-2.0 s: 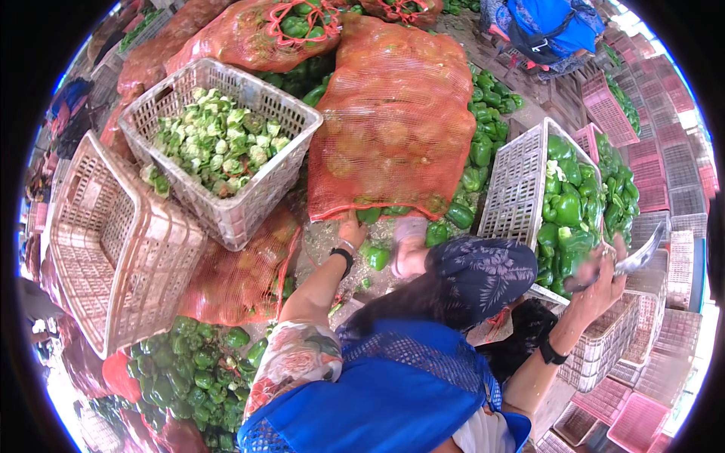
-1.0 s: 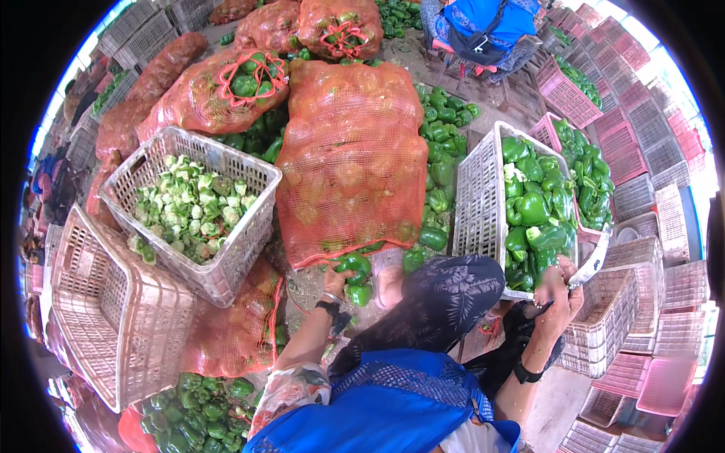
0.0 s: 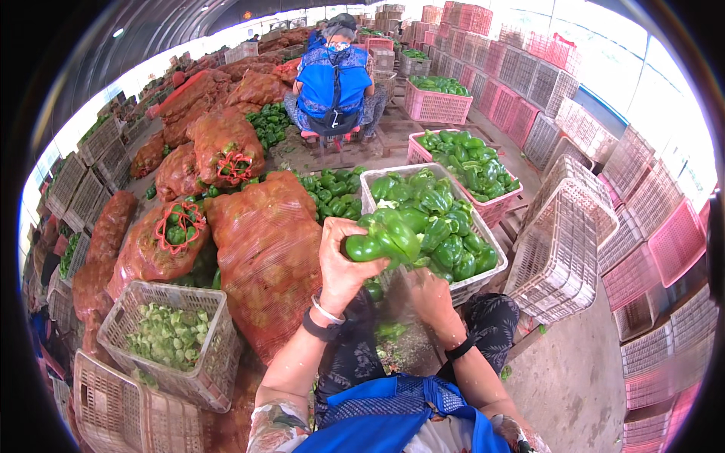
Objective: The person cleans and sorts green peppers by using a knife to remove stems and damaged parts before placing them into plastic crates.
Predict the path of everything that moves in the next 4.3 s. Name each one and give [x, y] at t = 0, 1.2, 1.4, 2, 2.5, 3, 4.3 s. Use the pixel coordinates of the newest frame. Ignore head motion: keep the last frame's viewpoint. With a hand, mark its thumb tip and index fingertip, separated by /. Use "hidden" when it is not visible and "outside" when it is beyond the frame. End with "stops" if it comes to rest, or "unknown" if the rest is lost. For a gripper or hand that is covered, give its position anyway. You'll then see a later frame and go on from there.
curved knife: [399, 263] [525, 222] [485, 231] [414, 245] [430, 249] [529, 235] [399, 176]
green bell pepper: [377, 242] [354, 227] [389, 248] [405, 270] [411, 268] [417, 233] hidden
left hand: [382, 257]/[360, 234] [338, 232]/[350, 214] [370, 247]/[393, 231] [409, 274]/[407, 253] [414, 274]/[408, 252] [428, 246]/[413, 215] [306, 352]/[306, 355]
right hand: [414, 285]/[413, 274] [510, 236]/[533, 212] [471, 250]/[487, 223] [411, 280]/[417, 259] [410, 274]/[428, 256] [498, 241]/[507, 239] [362, 180]/[364, 177]

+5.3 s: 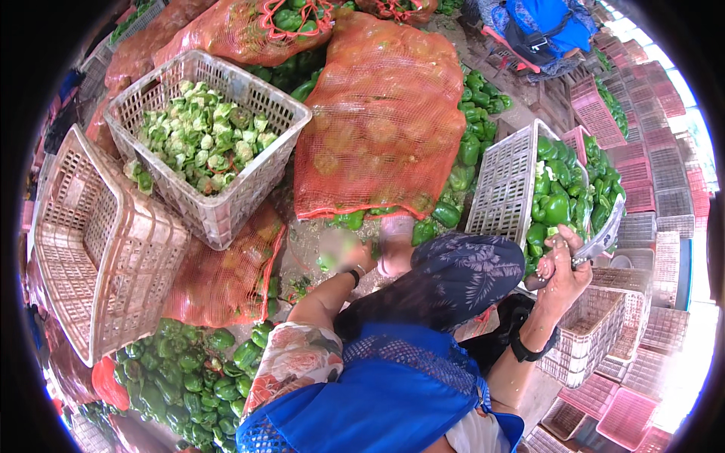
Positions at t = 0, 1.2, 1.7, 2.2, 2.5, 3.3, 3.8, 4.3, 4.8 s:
curved knife: [599, 240] [533, 237] [590, 266] [616, 280] [585, 236] [537, 242] [569, 291] [583, 314] [609, 273]
green bell pepper: [334, 250] [580, 213] [549, 260] [543, 215] [527, 226] [511, 254] [527, 268] [524, 243] hidden
left hand: [375, 250]/[368, 242] [573, 231]/[575, 175] [550, 268]/[557, 237] [532, 202]/[548, 199] [524, 216]/[535, 213] [519, 270]/[527, 248] [532, 277]/[540, 254] [514, 270]/[538, 249] [458, 196]/[465, 175]
right hand: [562, 242]/[564, 228] [524, 270]/[531, 261] [552, 272]/[569, 255] [589, 253]/[609, 259] [570, 236]/[581, 235] [509, 260]/[523, 251] [562, 277]/[567, 278] [573, 298]/[575, 297] [612, 258]/[613, 242]

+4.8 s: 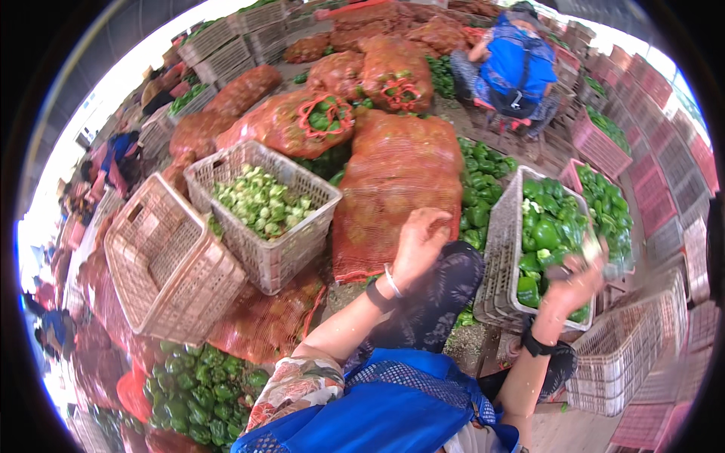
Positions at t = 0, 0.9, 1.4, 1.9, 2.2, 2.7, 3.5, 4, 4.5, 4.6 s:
curved knife: [600, 267] [581, 265] [578, 277] [544, 247] [516, 240] [510, 255] [467, 201] [272, 182] [309, 214] [319, 210]
green bell pepper: hidden hidden hidden [403, 237] [475, 224] [495, 221] [454, 207] [264, 195] [228, 230] [230, 226]
left hand: [446, 232]/[447, 215] [386, 290]/[389, 269] [381, 295]/[384, 275] [396, 237]/[402, 223] [457, 229]/[470, 200] [492, 245]/[483, 199] [464, 230]/[430, 194] [282, 206]/[247, 204] [232, 238]/[217, 237] [232, 236]/[217, 232]
right hand: [597, 251]/[597, 238] [553, 272]/[556, 262] [550, 282]/[553, 273] [509, 263]/[512, 250] [466, 257]/[501, 224] [509, 282]/[524, 255] [483, 233]/[489, 220] [307, 185]/[300, 172] [322, 216]/[321, 213] [334, 214]/[334, 211]

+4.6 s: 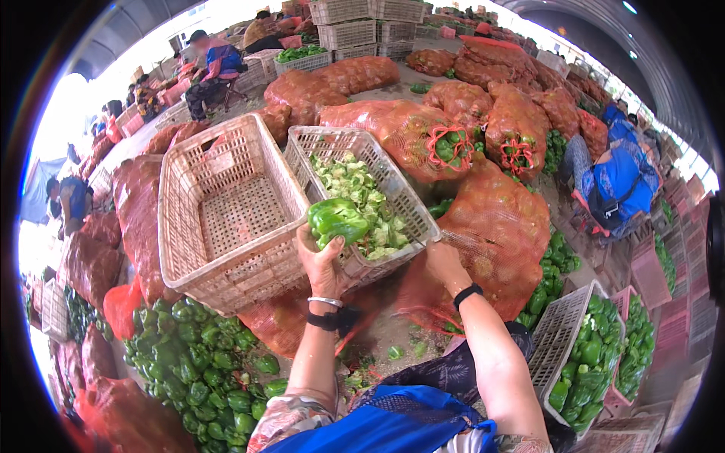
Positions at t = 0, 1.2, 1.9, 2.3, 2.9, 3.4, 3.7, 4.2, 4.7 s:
curved knife: [417, 240] [478, 255] [507, 249] [554, 277] [633, 386] [622, 370] [597, 359] [579, 359] [611, 422]
green bell pepper: [339, 222] [449, 244] [479, 266] [517, 294] [558, 287] [575, 347] [570, 359] [553, 371] [569, 358]
left hand: [339, 236]/[319, 219] [448, 264]/[433, 217] [463, 264]/[474, 232] [518, 304]/[515, 268] [554, 281]/[563, 272] [581, 332]/[583, 332] [580, 343]/[583, 343] [560, 372]/[566, 363] [578, 356]/[584, 336]
right hand: [430, 252]/[430, 248] [486, 274]/[481, 261] [493, 282]/[508, 230] [534, 302]/[540, 265] [614, 373]/[629, 367] [605, 372]/[618, 369] [576, 370]/[586, 359] [554, 371]/[566, 368] [596, 412]/[602, 411]

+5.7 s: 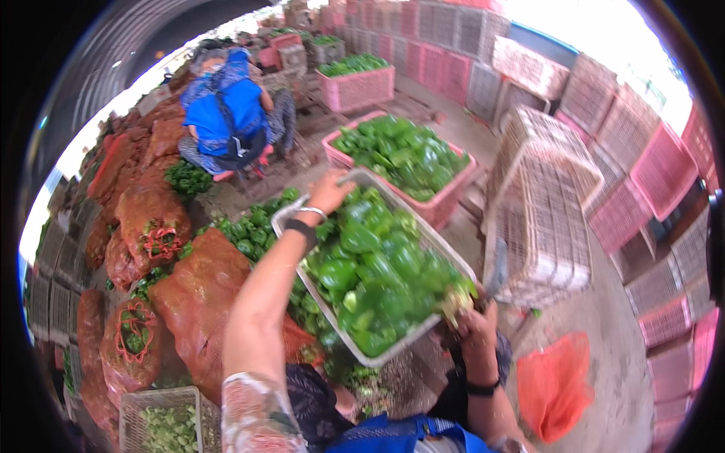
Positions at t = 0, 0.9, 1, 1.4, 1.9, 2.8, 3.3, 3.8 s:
curved knife: [496, 275] [419, 305] [423, 311] [438, 308] [410, 315] [496, 291] [462, 292] [271, 284]
pepper core with green flesh: [457, 304] [370, 326] [373, 330] [394, 337] [391, 349] [456, 316] [428, 316] [229, 288]
left hand: [355, 184]/[349, 174] [356, 339]/[344, 317] [363, 344]/[356, 325] [362, 344]/[366, 336] [386, 353]/[380, 343] [314, 321]/[314, 314] [350, 316]/[335, 297] [243, 396]/[234, 391]
right hand: [460, 309]/[463, 285] [371, 338]/[380, 309] [372, 343]/[379, 316] [400, 346]/[391, 329] [383, 362]/[386, 348] [465, 320]/[460, 303] [440, 316]/[437, 310] [240, 303]/[243, 284]

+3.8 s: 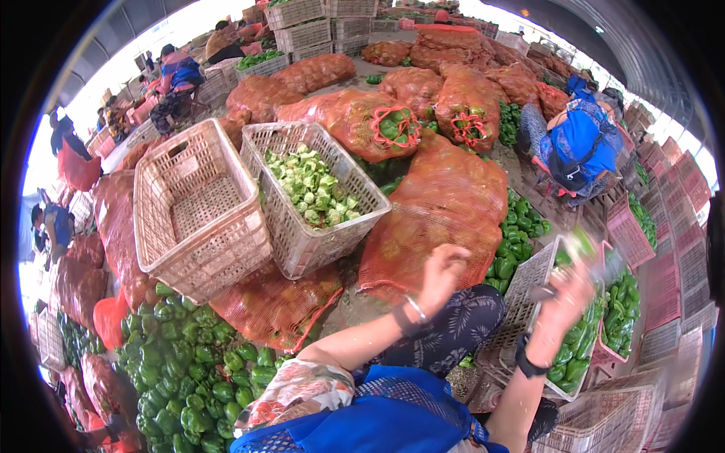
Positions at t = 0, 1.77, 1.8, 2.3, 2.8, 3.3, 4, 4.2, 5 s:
curved knife: [595, 275] [559, 350] [560, 353] [554, 330] [552, 311] [543, 316] [575, 333] [574, 343] [610, 398]
green bell pepper: hidden hidden hidden [416, 285] [552, 278] [563, 293] [539, 337] [538, 344] [534, 277]
left hand: [461, 266]/[467, 257] [429, 255]/[428, 256] [429, 260]/[429, 263] [410, 279]/[422, 271] [542, 299]/[555, 249] [555, 313]/[566, 269] [537, 340]/[554, 320] [538, 341]/[554, 329] [525, 256]/[541, 261]
right hand: [578, 258]/[578, 253] [539, 365]/[544, 356] [540, 368]/[545, 358] [535, 348]/[545, 335] [542, 331]/[556, 316] [533, 347]/[544, 335] [535, 350]/[558, 332] [537, 359]/[555, 341] [582, 387]/[600, 400]

